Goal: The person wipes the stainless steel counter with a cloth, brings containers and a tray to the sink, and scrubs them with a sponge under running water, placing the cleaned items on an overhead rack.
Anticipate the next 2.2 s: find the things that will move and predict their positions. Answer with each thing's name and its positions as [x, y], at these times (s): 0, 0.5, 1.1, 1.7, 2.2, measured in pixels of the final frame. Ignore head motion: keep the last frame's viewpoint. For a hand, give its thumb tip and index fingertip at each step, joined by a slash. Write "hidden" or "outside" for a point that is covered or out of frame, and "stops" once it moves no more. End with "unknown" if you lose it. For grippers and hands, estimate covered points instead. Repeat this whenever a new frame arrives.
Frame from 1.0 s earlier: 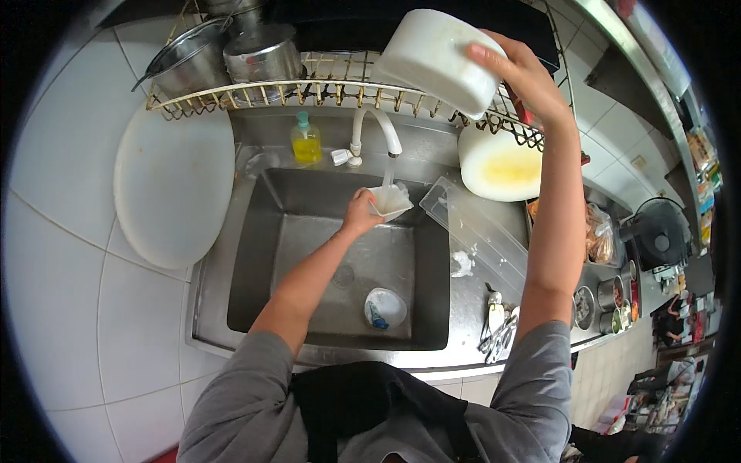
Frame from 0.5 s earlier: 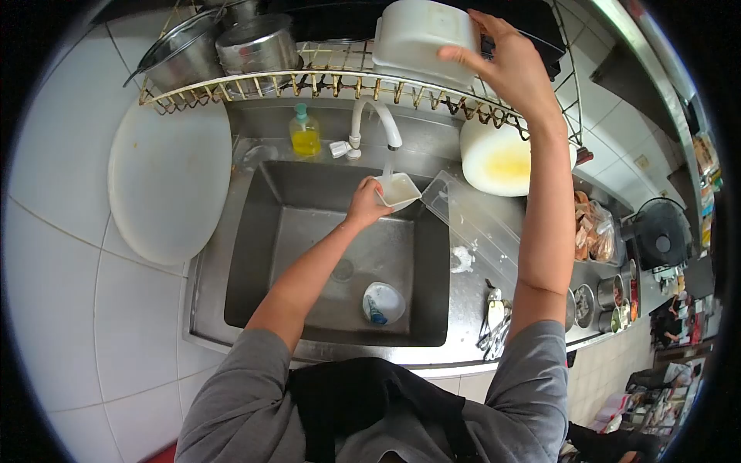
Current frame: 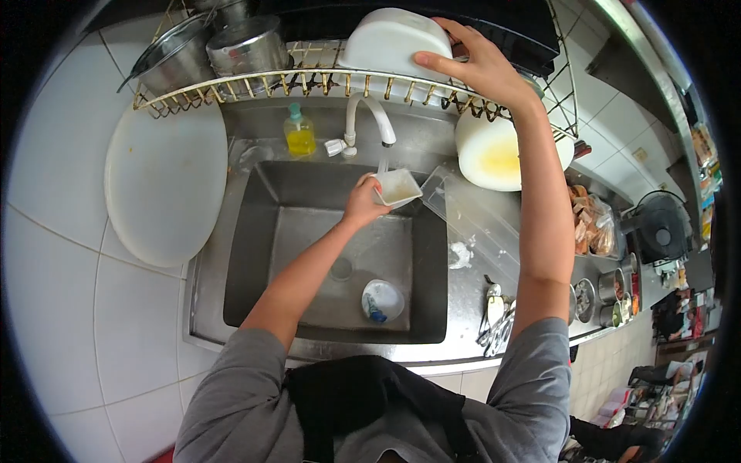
small white rectangular container: [396, 188] [368, 202] [365, 181] [375, 177] [387, 192]
left hand: [387, 207]/[375, 191] [352, 187]/[363, 202] [340, 178]/[365, 186] [370, 206]/[361, 199] [347, 221]/[339, 185]
right hand: [420, 63]/[435, 27] [375, 181]/[373, 178] [381, 165]/[382, 166] [395, 184]/[390, 183] [394, 212]/[394, 211]

